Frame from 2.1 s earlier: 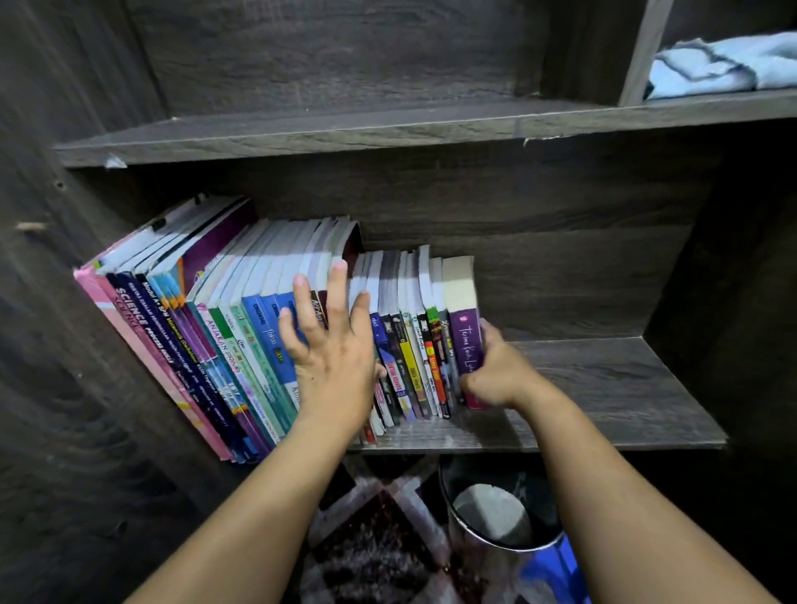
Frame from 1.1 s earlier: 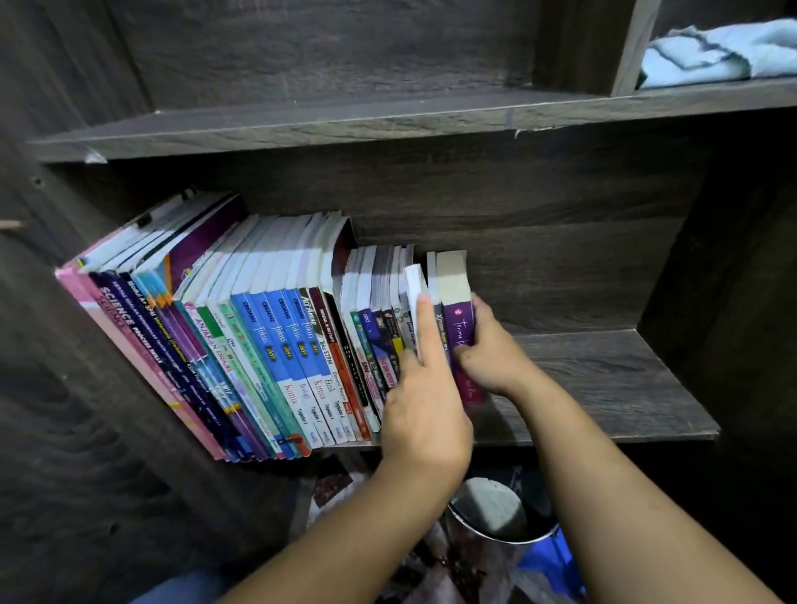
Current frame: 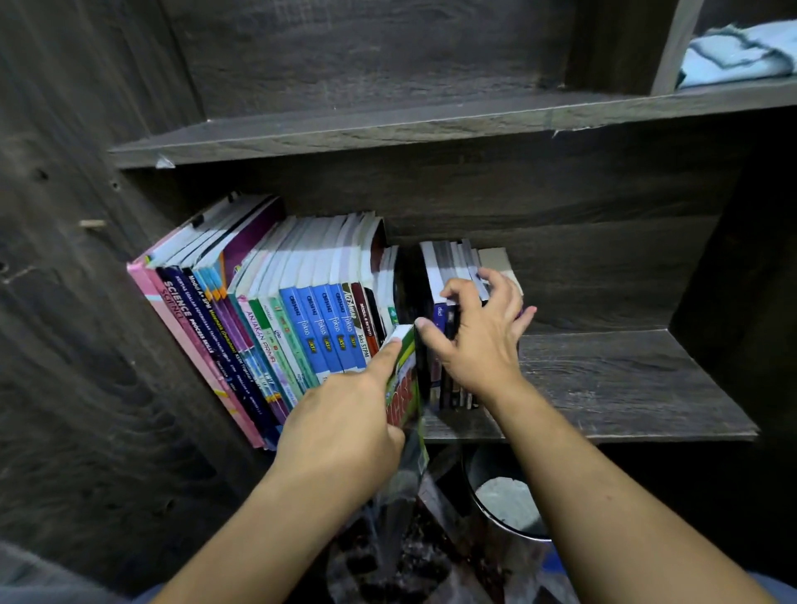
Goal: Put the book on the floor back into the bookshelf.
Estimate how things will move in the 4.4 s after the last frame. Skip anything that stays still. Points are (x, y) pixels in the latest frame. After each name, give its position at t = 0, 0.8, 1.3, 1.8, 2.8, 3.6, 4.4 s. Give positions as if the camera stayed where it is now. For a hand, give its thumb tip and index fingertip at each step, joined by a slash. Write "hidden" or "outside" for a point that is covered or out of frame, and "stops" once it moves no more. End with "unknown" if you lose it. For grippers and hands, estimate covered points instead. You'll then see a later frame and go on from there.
thin green comic book: (403, 389) (420, 296) (407, 300) (406, 335) stops
left hand: (392, 411)/(396, 313) (439, 347)/(414, 273) (410, 360)/(379, 294) (402, 360)/(373, 294) (407, 355)/(359, 276) (463, 345)/(452, 299) (431, 347)/(438, 253)
right hand: (423, 320)/(443, 298) (462, 345)/(469, 274) (468, 350)/(504, 319) (448, 374)/(491, 323) (432, 339)/(445, 276) (515, 318)/(481, 279) (474, 324)/(450, 271)

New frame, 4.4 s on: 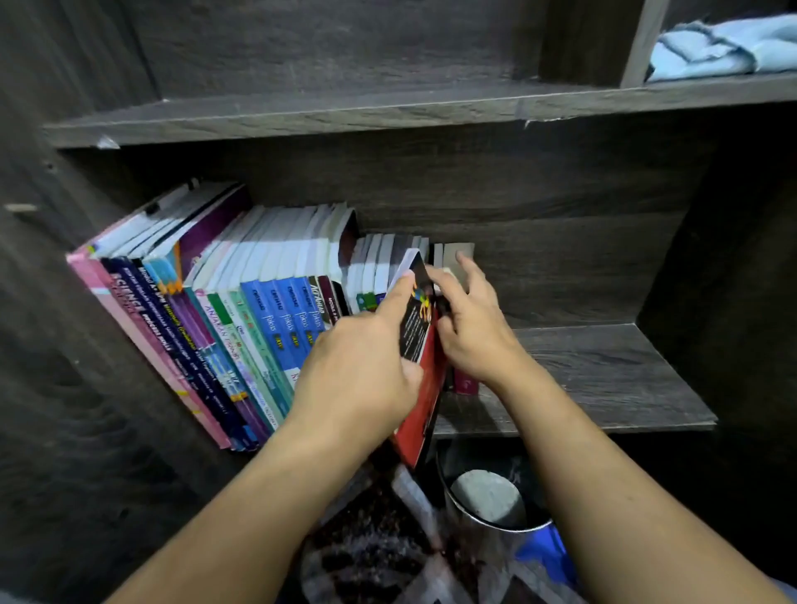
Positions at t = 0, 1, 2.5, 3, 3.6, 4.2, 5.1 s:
thin black and red book: (421, 355) (431, 334) (403, 343) (417, 329) (478, 319) (622, 333) hidden
bunch of small books with thick purple novel: (456, 305) (489, 313) (439, 325) (440, 315) (520, 311) (692, 325) (726, 329)
left hand: (402, 343)/(409, 245) (428, 322)/(421, 263) (359, 304)/(316, 256) (357, 303)/(316, 260) (406, 334)/(376, 268) (417, 331)/(378, 274) (414, 345)/(380, 277)
right hand: (448, 318)/(424, 265) (487, 315)/(501, 277) (405, 367)/(475, 286) (407, 334)/(482, 263) (492, 325)/(546, 278) (645, 331)/(726, 292) (619, 333)/(755, 349)

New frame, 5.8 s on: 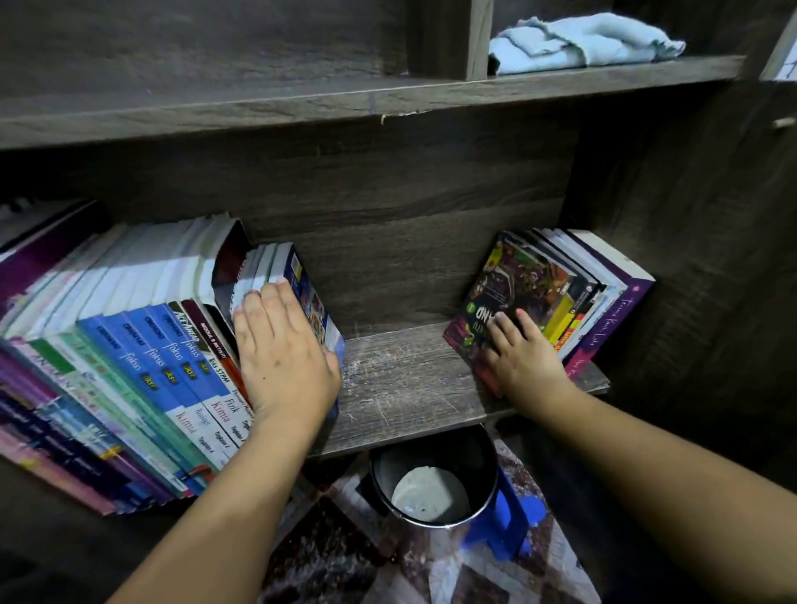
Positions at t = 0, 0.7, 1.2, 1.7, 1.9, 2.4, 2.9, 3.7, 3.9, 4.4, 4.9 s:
thin green comic book: (267, 263) (267, 263) (267, 263) (267, 263) (267, 263) (267, 263) (267, 263) (369, 306) (442, 291) (491, 242) (481, 329)
dark Thailand comic book: (504, 305) (490, 308) (486, 310) (509, 322) (529, 312) (522, 299) (442, 318) (442, 318) (442, 318) (442, 318) hidden
bunch of small books with pink WOW Grafik cover: (286, 281) (286, 281) (286, 281) (286, 281) (286, 281) (286, 281) (281, 320) (366, 320) (437, 313) (482, 311) (498, 306)
left hand: (318, 359)/(270, 292) (317, 360)/(268, 286) (317, 364)/(269, 290) (317, 361)/(269, 288) (317, 360)/(270, 288) (307, 345)/(278, 285) (194, 322)/(162, 282) (219, 314)/(166, 289) stops
right hand: (489, 367)/(481, 334) (475, 357)/(466, 341) (508, 288)/(522, 284) (530, 341)/(561, 281) (479, 439)/(464, 366) (474, 370)/(470, 348) (278, 356)/(240, 286) (353, 312)/(361, 269) (427, 298)/(440, 256) (491, 290)/(520, 257) (456, 345)/(456, 308)

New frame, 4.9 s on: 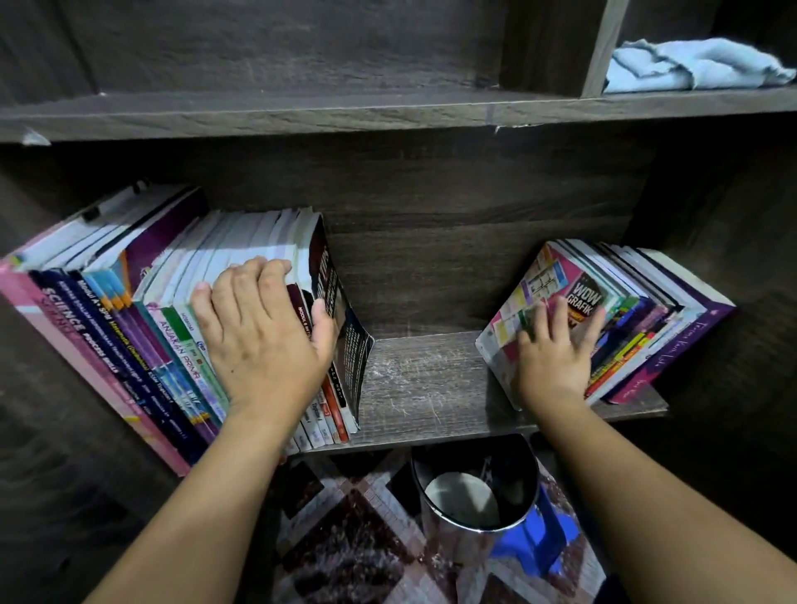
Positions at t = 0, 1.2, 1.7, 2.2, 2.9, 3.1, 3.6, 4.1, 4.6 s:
bunch of small books with pink WOW Grafik cover: (560, 318) (574, 368) stops
bunch of textbooks with blue Fokus cover: (314, 311) (301, 310) (330, 308) (439, 305) (518, 306) (580, 297) stops
bunch of green and blue textbooks: (234, 247) (234, 247) (234, 247) (234, 247) (234, 247) (234, 247) (234, 247) (234, 247) (299, 318)
left hand: (312, 302)/(270, 270) (208, 322)/(203, 284) (220, 321)/(198, 282) (267, 331)/(234, 275) (268, 332)/(231, 278) (269, 335)/(233, 278) (254, 309)/(227, 270) (126, 320)/(73, 265) (222, 320)/(168, 267)
right hand: (515, 352)/(516, 315) (287, 306)/(291, 260) (322, 317)/(395, 248) (451, 295)/(516, 243) (538, 289)/(642, 265) (522, 309)/(579, 235) (425, 358)/(434, 307) (211, 353)/(196, 279) (291, 311)/(348, 262)

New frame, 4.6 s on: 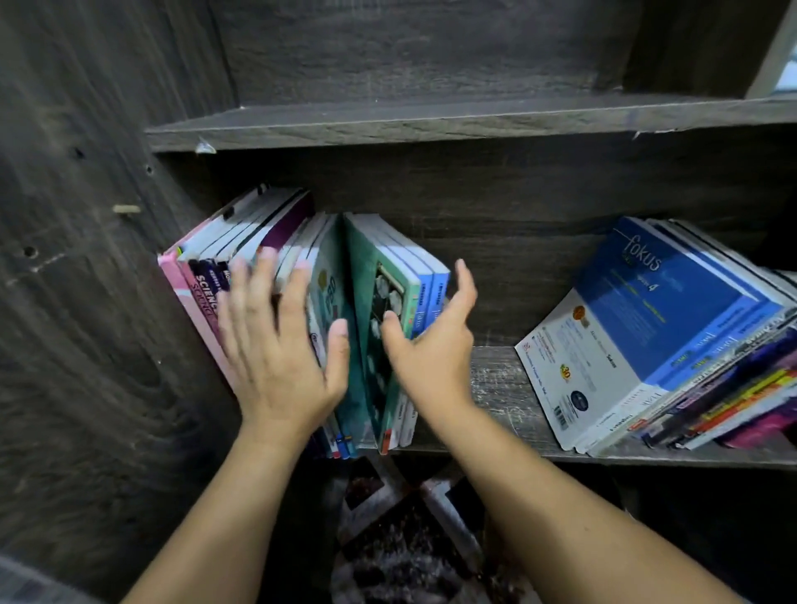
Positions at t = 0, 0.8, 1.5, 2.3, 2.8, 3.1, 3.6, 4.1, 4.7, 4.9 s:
bunch of green and blue textbooks: (396, 318) (562, 321) (590, 322) (606, 320) stops
bunch of tall books with pink cover: (243, 280) (243, 280) (243, 280) (243, 280) (243, 280) (269, 312) (290, 305) (429, 302) (439, 310) (471, 295)
left hand: (331, 314)/(291, 262) (342, 329)/(318, 285) (336, 336)/(316, 282) (221, 302)/(199, 254) (274, 283)/(233, 255) (331, 278)/(238, 243) (338, 311)/(236, 299) (499, 327)/(395, 289) (512, 391)/(392, 346) (508, 387)/(421, 350)
right hand: (389, 311)/(445, 267) (579, 317)/(656, 294) (515, 392)/(543, 396) (303, 328)/(281, 274) (317, 332)/(307, 262) (372, 368)/(344, 291) (434, 345)/(409, 320) (499, 259)/(477, 238) (525, 270)/(497, 207) (474, 294)/(466, 229)

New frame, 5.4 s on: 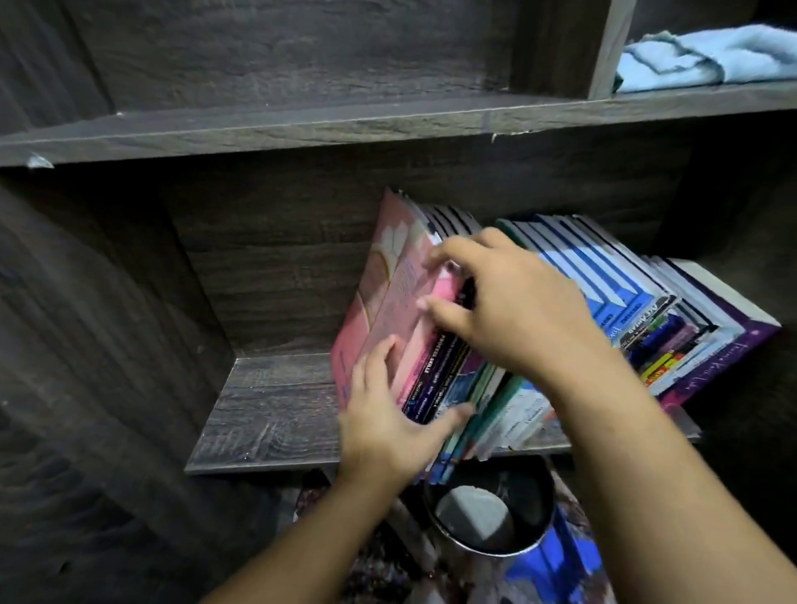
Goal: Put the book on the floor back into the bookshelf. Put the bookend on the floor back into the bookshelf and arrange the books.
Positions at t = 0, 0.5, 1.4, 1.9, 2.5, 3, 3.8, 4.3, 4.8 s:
bunch of tall books with pink cover: (411, 324) (426, 340) (446, 335) (467, 343) (483, 321) (484, 425) stops
blue bookend: (555, 563) (555, 563) (555, 563) (555, 563) (555, 563) (545, 554) (556, 599) outside outside
left hand: (475, 411)/(400, 335) (403, 506)/(365, 361) (406, 480)/(393, 359) (438, 443)/(398, 356) (561, 430)/(589, 357) unknown
right hand: (416, 298)/(430, 258) (460, 352)/(467, 258) (462, 323)/(475, 259) (530, 356)/(549, 261) (612, 505)/(595, 476) (585, 560)/(581, 552) (604, 585)/(600, 581) outside (607, 600)/(609, 589)

